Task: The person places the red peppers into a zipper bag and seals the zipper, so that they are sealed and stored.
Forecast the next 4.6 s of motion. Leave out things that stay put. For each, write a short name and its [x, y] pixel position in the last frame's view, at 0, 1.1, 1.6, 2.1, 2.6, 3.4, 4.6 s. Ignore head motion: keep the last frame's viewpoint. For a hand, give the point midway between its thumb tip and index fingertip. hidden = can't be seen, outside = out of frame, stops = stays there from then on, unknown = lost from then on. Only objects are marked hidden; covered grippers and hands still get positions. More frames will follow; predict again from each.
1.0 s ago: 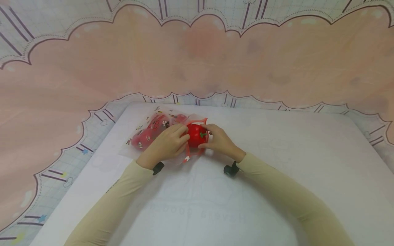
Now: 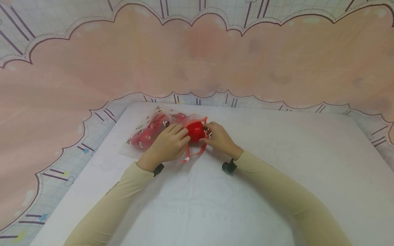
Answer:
left hand: [184, 141] [183, 141] [183, 140] [184, 141] [183, 141] [184, 144] [184, 159]
right hand: [196, 134] [195, 134] [194, 132] [190, 134] [192, 136] [202, 120] [197, 116]

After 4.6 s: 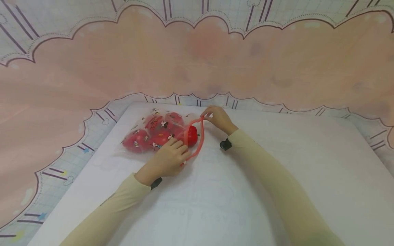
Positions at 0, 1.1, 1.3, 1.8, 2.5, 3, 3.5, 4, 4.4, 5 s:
red bell pepper: [188, 135] [196, 128] [198, 126] [201, 122] [194, 105] [199, 109] [208, 120] [213, 126] stops
clear printed zipper bag of red peppers: [162, 133] [178, 128] [179, 127] [184, 124] [185, 113] [190, 116] [191, 123] stops
left hand: [184, 160] [185, 157] [184, 154] [178, 145] [152, 113] [164, 122] [181, 144] [187, 149] [188, 149] [189, 145]
right hand: [198, 117] [214, 112] [218, 112] [225, 110] [222, 92] [224, 94] [231, 109] [233, 116] [222, 120] [200, 144]

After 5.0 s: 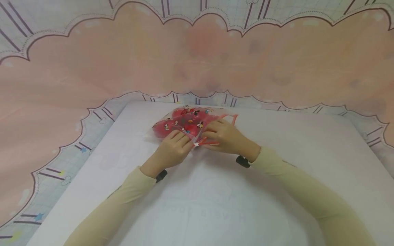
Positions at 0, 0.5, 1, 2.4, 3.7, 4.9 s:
left hand: [188, 144] [189, 144] [190, 144] [193, 147] [191, 152] [191, 152]
right hand: [199, 143] [196, 143] [192, 145] [196, 144] [212, 135] [226, 124]

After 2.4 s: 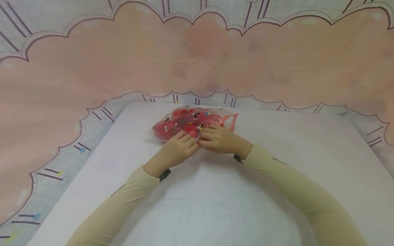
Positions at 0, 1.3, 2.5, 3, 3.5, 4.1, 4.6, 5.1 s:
red bell pepper: [213, 121] [213, 121] [213, 121] [214, 122] [215, 123] [210, 127] [199, 130] [186, 128]
clear printed zipper bag of red peppers: [191, 124] [192, 125] [193, 125] [194, 125] [194, 126] [190, 127] [186, 124] [180, 120]
left hand: [193, 146] [190, 152] [191, 152] [189, 154] [188, 155] [163, 144] [145, 134] [129, 130]
right hand: [196, 144] [211, 134] [226, 124] [232, 121] [235, 121] [232, 131] [217, 142] [197, 143]

